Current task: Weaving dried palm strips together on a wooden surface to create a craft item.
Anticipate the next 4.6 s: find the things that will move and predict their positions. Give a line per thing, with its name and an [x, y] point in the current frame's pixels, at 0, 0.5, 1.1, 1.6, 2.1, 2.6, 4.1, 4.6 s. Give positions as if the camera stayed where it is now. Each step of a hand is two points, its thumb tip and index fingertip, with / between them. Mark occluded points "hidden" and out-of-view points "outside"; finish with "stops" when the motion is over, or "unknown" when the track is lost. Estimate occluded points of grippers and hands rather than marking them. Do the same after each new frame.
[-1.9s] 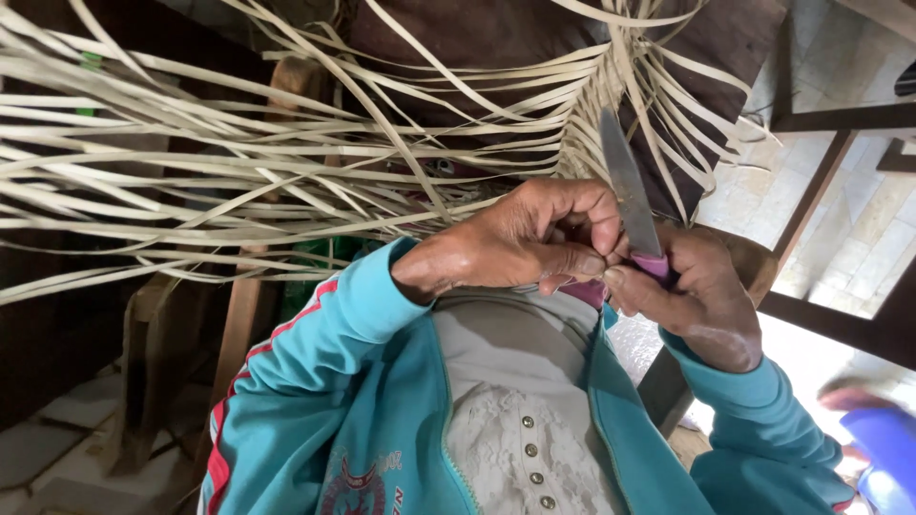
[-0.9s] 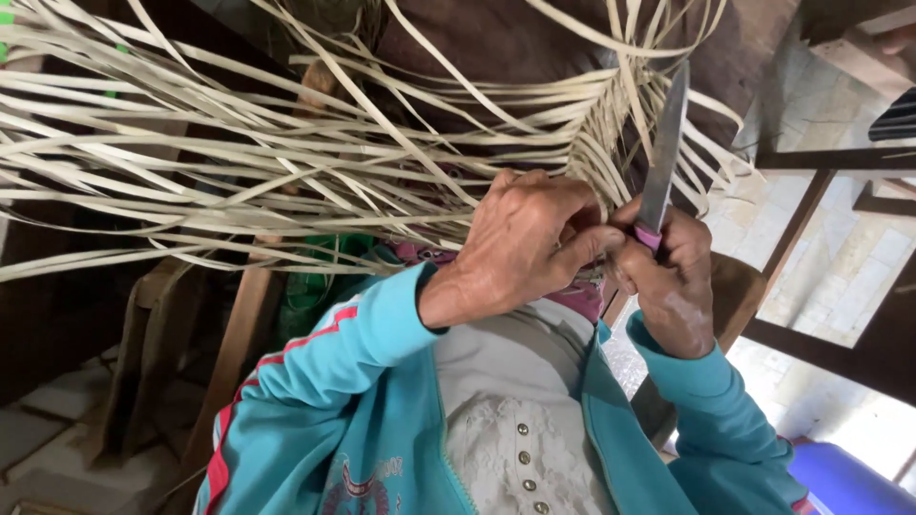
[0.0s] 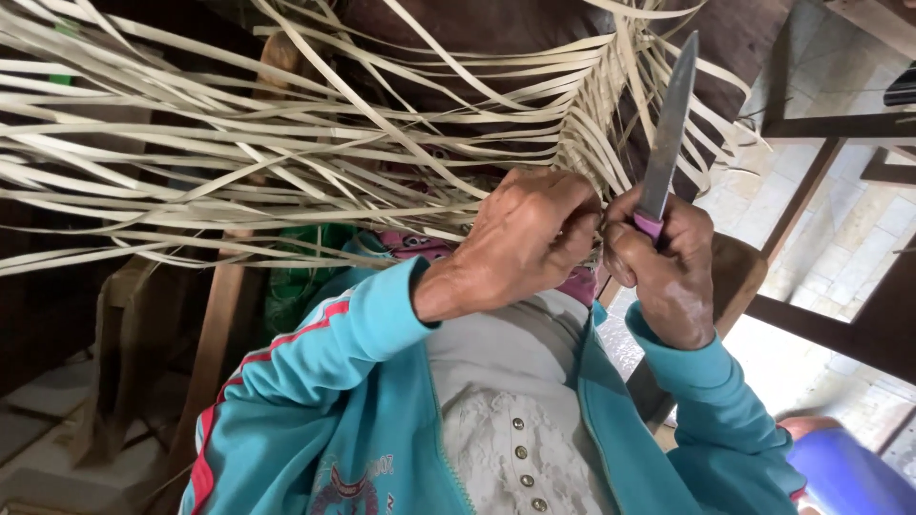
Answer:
knife with pink handle: [663, 160] [666, 167] [678, 157] [714, 149] [707, 160] [608, 248] [622, 238] [623, 237]
single dried palm strip: [600, 240] [609, 222] [601, 227] [607, 248] [618, 236] [623, 206] [642, 212] [642, 210]
left hand: [590, 219]/[581, 230] [595, 221]/[593, 227] [592, 234]/[592, 232] [578, 251]/[580, 252] [595, 239]/[602, 242] [578, 224]/[606, 210] [600, 224]/[624, 209] [605, 226]/[624, 217]
right hand: [609, 227]/[604, 228] [621, 227]/[615, 230] [610, 232]/[607, 233] [632, 244]/[622, 245] [658, 239]/[645, 203] [602, 288]/[639, 226] [606, 282]/[665, 221] [604, 285]/[662, 218]

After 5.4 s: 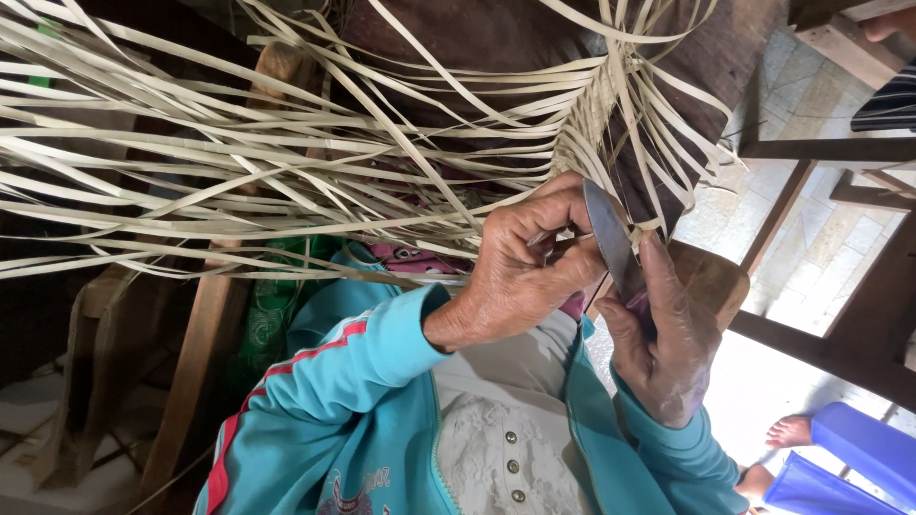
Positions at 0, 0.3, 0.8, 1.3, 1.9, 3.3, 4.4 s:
knife with pink handle: [615, 250] [618, 250] [620, 246] [648, 250] [621, 249] [774, 215] [903, 190]
single dried palm strip: [637, 232] [640, 235] [636, 228] [625, 237] [631, 232] [644, 261] [761, 231]
left hand: [611, 242]/[617, 259] [601, 249]/[620, 265] [606, 237]/[622, 243] [609, 231]/[617, 239] [616, 239]/[628, 237] [627, 257]/[632, 268] [739, 226]/[734, 245]
right hand: [605, 304]/[655, 241] [605, 302]/[656, 250] [612, 301]/[650, 248] [638, 308]/[639, 235] [608, 305]/[644, 245] [664, 249]/[657, 256] [785, 213]/[759, 231]

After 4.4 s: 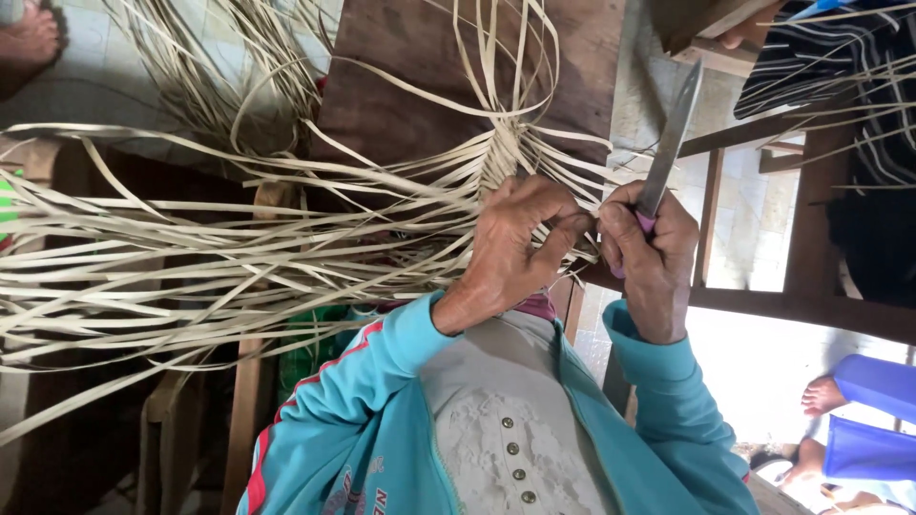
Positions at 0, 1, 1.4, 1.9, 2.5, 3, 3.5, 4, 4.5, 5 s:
knife with pink handle: [661, 172] [698, 123] [723, 109] [727, 101] [726, 92] [706, 79] [708, 85] [612, 60] [575, 36] [568, 11]
single dried palm strip: [595, 217] [583, 199] [570, 196] [538, 185] [501, 172] [461, 158] [417, 154] [330, 131] [345, 117] [373, 50]
left hand: [579, 218]/[579, 230] [557, 224]/[556, 233] [524, 232]/[526, 233] [470, 220]/[476, 219] [413, 193]/[410, 211] [357, 186]/[346, 200] [262, 182]/[256, 195] [231, 146]/[247, 158] [290, 174]/[290, 175] [297, 129]/[303, 139]
right hand: [607, 202]/[599, 217] [642, 161]/[628, 179] [665, 145]/[653, 164] [678, 131]/[674, 142] [687, 120]/[694, 125] [675, 98]/[680, 109] [676, 106]/[675, 115] [613, 78]/[627, 68] [575, 54]/[579, 27] [483, 157]/[501, 99]

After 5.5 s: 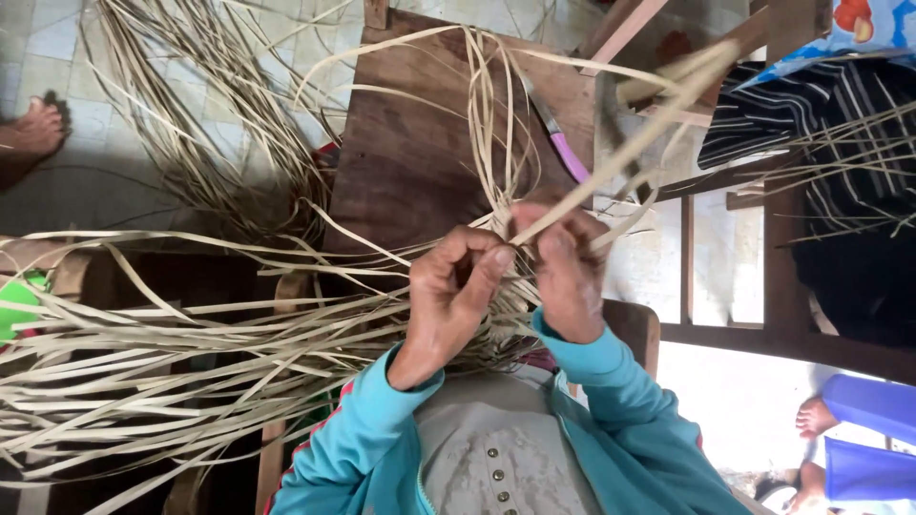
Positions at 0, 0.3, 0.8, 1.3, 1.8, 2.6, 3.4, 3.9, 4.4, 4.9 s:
single dried palm strip: [580, 193] [581, 191] [562, 203] [552, 206] [519, 210] [479, 260] [527, 221] [513, 185] [502, 196] [492, 196]
woven palm piece with loose strips: [508, 298] [508, 298] [508, 298] [508, 298] [508, 298] [508, 298] [508, 298] [508, 298] [508, 298] [502, 254]
left hand: [506, 250]/[511, 258] [489, 268]/[487, 287] [436, 303]/[432, 322] [355, 332]/[357, 354] [275, 340]/[295, 360] [100, 386]/[156, 407] [521, 225]/[525, 239] [433, 221]/[438, 213] [479, 200]/[475, 188] [479, 206]/[475, 211]
right hand: [552, 237]/[535, 217] [642, 148]/[614, 150] [709, 94]/[686, 97] [796, 50]/[773, 54] [697, 117]/[711, 109] [674, 162]/[669, 160] [532, 227]/[523, 215] [563, 183]/[557, 189] [520, 190]/[519, 187] [504, 189]/[508, 183]

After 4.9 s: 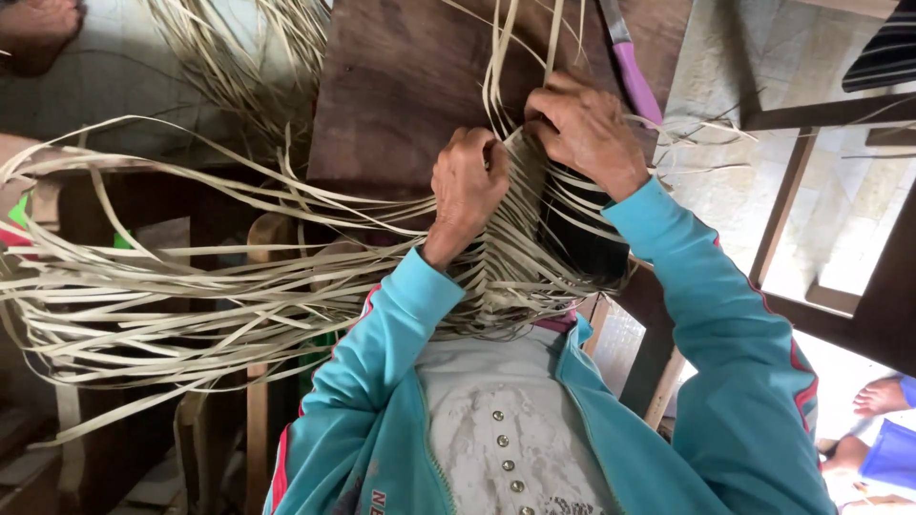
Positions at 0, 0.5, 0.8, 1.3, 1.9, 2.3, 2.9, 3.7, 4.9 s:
single dried palm strip: [515, 134] [498, 101] [530, 114] [557, 142] hidden hidden hidden hidden hidden
woven palm piece with loose strips: [511, 219] [510, 219] [510, 224] [509, 229] [508, 237] [506, 239] [508, 231] [513, 235] [511, 240]
left hand: [497, 147]/[492, 153] [490, 150]/[486, 150] [483, 161]/[486, 155] [495, 148]/[495, 152] [503, 149]/[502, 152] [508, 154]/[507, 149] [512, 150]/[506, 138] [512, 148]/[514, 143] [523, 151]/[519, 146]
right hand: [533, 124]/[539, 118] [507, 135]/[498, 122] [507, 149]/[507, 144] [517, 167]/[521, 173] [521, 162]/[547, 174] [525, 148]/[523, 151] [529, 128]/[524, 116] [536, 153]/[539, 150] [550, 163]/[567, 171]

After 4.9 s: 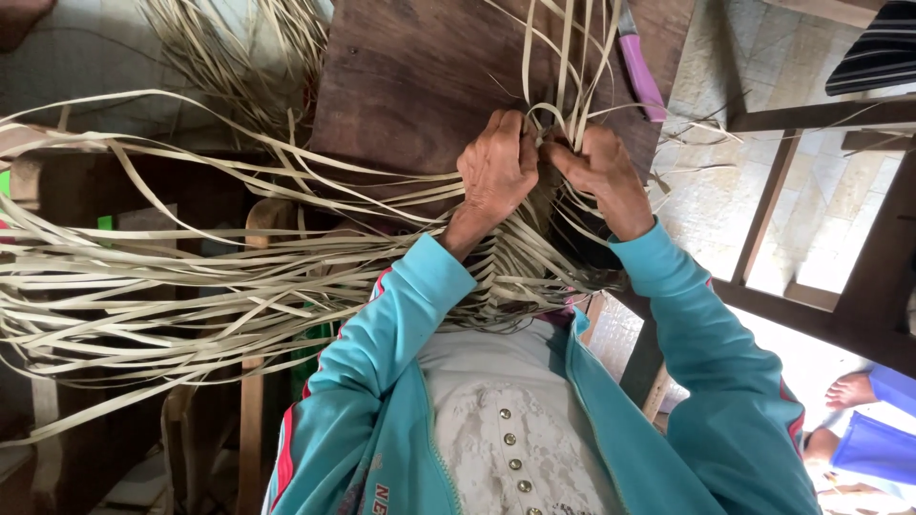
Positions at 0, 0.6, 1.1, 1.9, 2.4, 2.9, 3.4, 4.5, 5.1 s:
woven palm piece with loose strips: [520, 229] [519, 231] [521, 224] [523, 236] [517, 240] [523, 226] [514, 228] [496, 225] [512, 220]
left hand: [527, 142]/[523, 137] [531, 144]/[522, 140] [529, 138]/[523, 132] [532, 145]/[528, 142] [535, 150]/[532, 140] [545, 129]/[527, 137] [540, 135]/[525, 139] [268, 86]/[268, 111] [480, 331]/[477, 343]
right hand: [555, 155]/[570, 163] [545, 124]/[548, 134] [552, 118]/[567, 119] [555, 169]/[557, 148] [574, 203]/[569, 175] outside [541, 195]/[557, 149] [548, 199]/[551, 168] [506, 337]/[511, 329]

